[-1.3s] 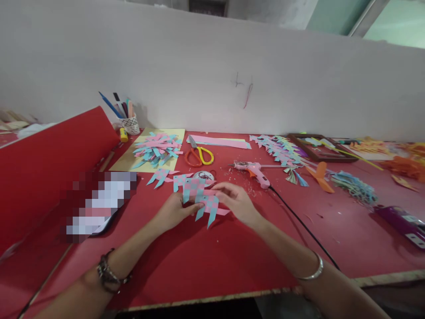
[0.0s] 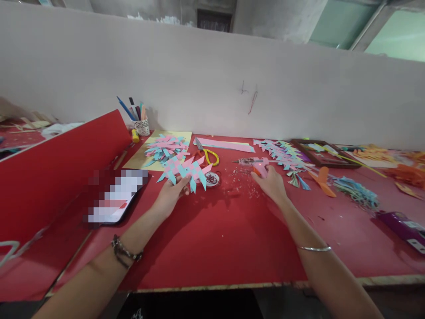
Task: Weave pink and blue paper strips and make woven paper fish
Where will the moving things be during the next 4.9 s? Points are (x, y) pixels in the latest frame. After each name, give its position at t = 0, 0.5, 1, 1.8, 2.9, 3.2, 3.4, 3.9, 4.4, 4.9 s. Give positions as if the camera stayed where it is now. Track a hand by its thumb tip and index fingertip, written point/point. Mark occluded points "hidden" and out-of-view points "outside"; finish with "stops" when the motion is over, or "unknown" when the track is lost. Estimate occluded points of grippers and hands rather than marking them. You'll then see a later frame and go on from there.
pink and blue woven paper fish chain: (186, 169) (185, 171) (185, 171) (185, 171) (185, 172) (185, 171) (185, 172) (185, 171) (150, 162) (161, 151)
pink hot glue gun: (258, 165) (246, 165) (241, 170) (241, 170) (241, 169) (243, 169) (244, 168) (247, 165) (256, 163) (257, 163)
left hand: (193, 176)/(184, 184) (192, 175)/(184, 184) (194, 175)/(186, 184) (195, 175)/(185, 185) (195, 176)/(187, 186) (195, 176)/(185, 187) (196, 176)/(185, 187) (195, 175)/(187, 185) (150, 168)/(144, 167) (170, 160)/(163, 166)
right hand: (251, 173)/(259, 172) (235, 179)/(248, 172) (234, 181)/(242, 173) (238, 182)/(243, 172) (239, 181)/(245, 177) (239, 179)/(246, 179) (240, 179)/(248, 180) (242, 179)/(251, 179) (244, 176)/(254, 175) (243, 176)/(254, 175)

